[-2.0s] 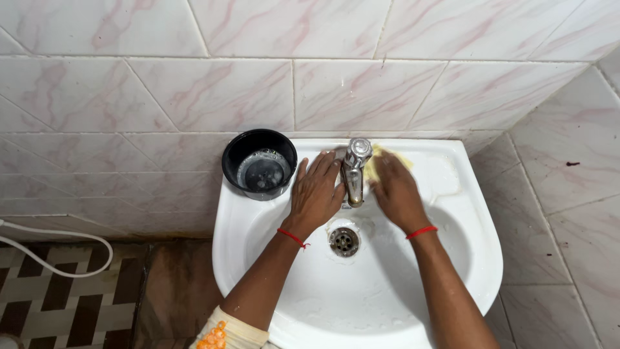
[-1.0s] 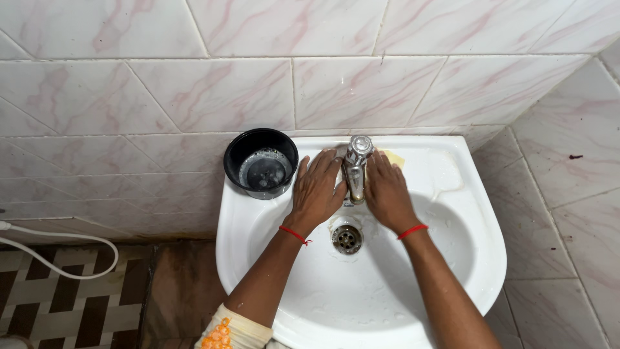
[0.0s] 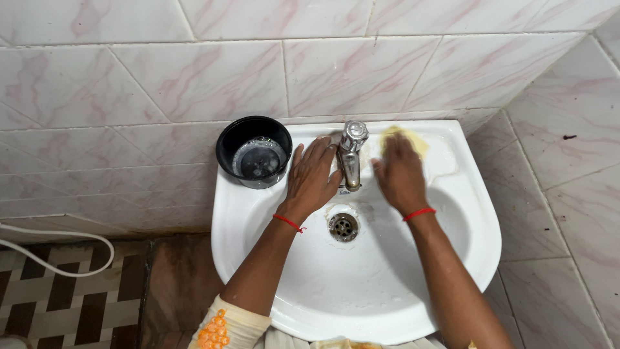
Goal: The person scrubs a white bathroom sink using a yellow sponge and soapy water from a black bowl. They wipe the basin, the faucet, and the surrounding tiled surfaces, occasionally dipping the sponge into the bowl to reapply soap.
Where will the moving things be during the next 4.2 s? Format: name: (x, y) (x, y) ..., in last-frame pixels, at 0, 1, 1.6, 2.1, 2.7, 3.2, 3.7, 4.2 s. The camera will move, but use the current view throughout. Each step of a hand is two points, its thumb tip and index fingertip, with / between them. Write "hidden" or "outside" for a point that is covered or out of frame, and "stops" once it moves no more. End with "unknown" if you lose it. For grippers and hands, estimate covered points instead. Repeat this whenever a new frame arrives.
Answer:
yellow sponge cloth: (403, 142) (427, 143) (398, 142) (418, 145) (381, 145) (418, 145) (421, 141) (416, 150)
right hand: (373, 161)/(386, 140) (396, 156)/(417, 134) (369, 167)/(393, 139) (382, 166)/(413, 138) (379, 164)/(373, 146) (461, 139)/(468, 122) (443, 140)/(444, 125) (424, 138)/(432, 123)

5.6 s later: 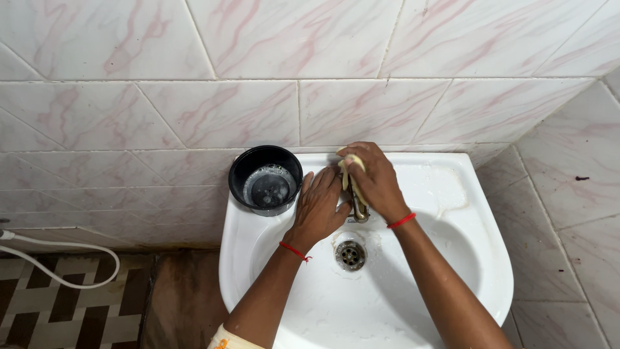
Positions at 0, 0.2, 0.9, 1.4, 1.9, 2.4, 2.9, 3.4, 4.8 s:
yellow sponge cloth: (352, 167) (373, 164) (411, 180) (450, 203) (448, 207) (388, 190) (436, 180) (421, 185) (411, 180)
right hand: (350, 159)/(341, 153) (381, 149)/(367, 146) (384, 204)/(403, 172) (432, 223)/(445, 191) (430, 224)/(447, 198) (371, 223)/(372, 175) (450, 172)/(445, 166) (445, 179)/(453, 168) (413, 183)/(431, 166)

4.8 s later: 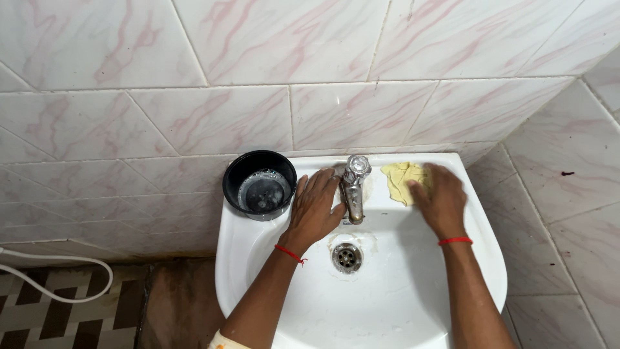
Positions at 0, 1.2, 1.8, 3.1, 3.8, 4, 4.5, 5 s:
yellow sponge cloth: (404, 180) (436, 181) (412, 178) (386, 184) (384, 181) (434, 178) (413, 179) (449, 207)
right hand: (406, 184)/(423, 166) (398, 194)/(432, 172) (381, 196)/(404, 168) (362, 210)/(369, 178) (366, 209)/(376, 176) (403, 191)/(427, 168) (392, 194)/(404, 167) (430, 225)/(444, 197)

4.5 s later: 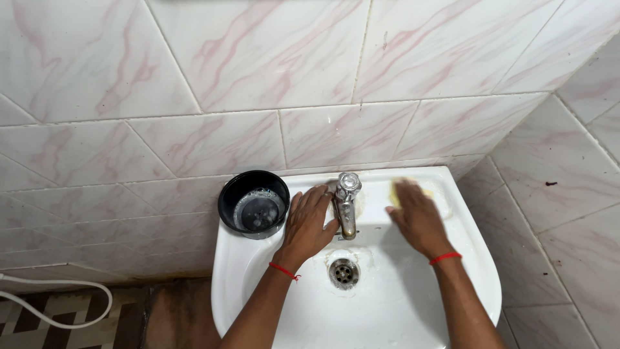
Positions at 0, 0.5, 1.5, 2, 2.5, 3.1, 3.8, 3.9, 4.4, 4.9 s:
yellow sponge cloth: (407, 193) (444, 219) (378, 306) (399, 282) (406, 281) (407, 274) (403, 272) (405, 270) (354, 311) (414, 268)
left hand: (334, 222)/(330, 195) (336, 222)/(329, 195) (332, 226)/(328, 197) (332, 227)/(328, 197) (333, 228)/(330, 198) (336, 228)/(332, 199) (334, 227)/(332, 197) (335, 228)/(332, 198) (345, 267)/(334, 217) (307, 309)/(300, 278)
right hand: (388, 208)/(398, 181) (426, 237)/(439, 209) (356, 336)/(363, 304) (380, 317)/(384, 280) (384, 316)/(389, 282) (393, 313)/(394, 280) (390, 306)/(394, 273) (391, 308)/(395, 272) (343, 338)/(341, 307) (380, 308)/(393, 275)

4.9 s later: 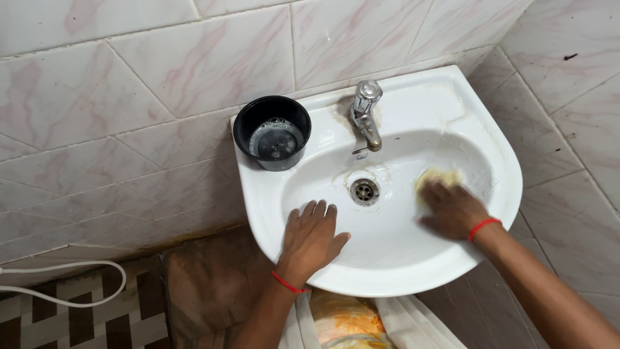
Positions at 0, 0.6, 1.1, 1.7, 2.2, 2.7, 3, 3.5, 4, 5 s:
yellow sponge cloth: (437, 183) (435, 172) (437, 173) (436, 169) (372, 214) (379, 231) (386, 225) (390, 223) (393, 221) (410, 211)
right hand: (409, 226)/(414, 195) (418, 211)/(417, 181) (417, 213)/(419, 181) (415, 205)/(421, 171) (371, 247)/(361, 224) (384, 263)/(373, 238) (378, 259)/(373, 233) (369, 251)/(381, 249) (378, 246)/(379, 222) (388, 237)/(395, 211)

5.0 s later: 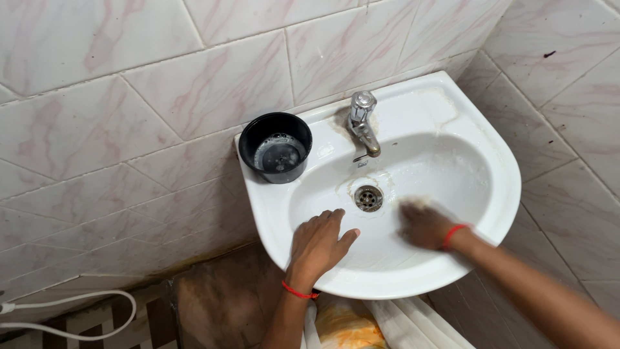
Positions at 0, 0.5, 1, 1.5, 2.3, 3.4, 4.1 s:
yellow sponge cloth: (415, 206) (450, 164) (442, 174) (375, 273) (389, 111) (380, 106) (426, 94)
left hand: (356, 233)/(339, 214) (354, 233)/(337, 215) (352, 233)/(336, 214) (358, 223)/(339, 205) (377, 152)/(353, 133) (368, 131)/(355, 133) (369, 132)/(356, 130)
right hand: (396, 233)/(400, 207) (436, 201)/(437, 169) (424, 213)/(423, 182) (403, 282)/(361, 273) (381, 144)/(375, 115) (371, 139)/(369, 115) (411, 114)/(417, 92)

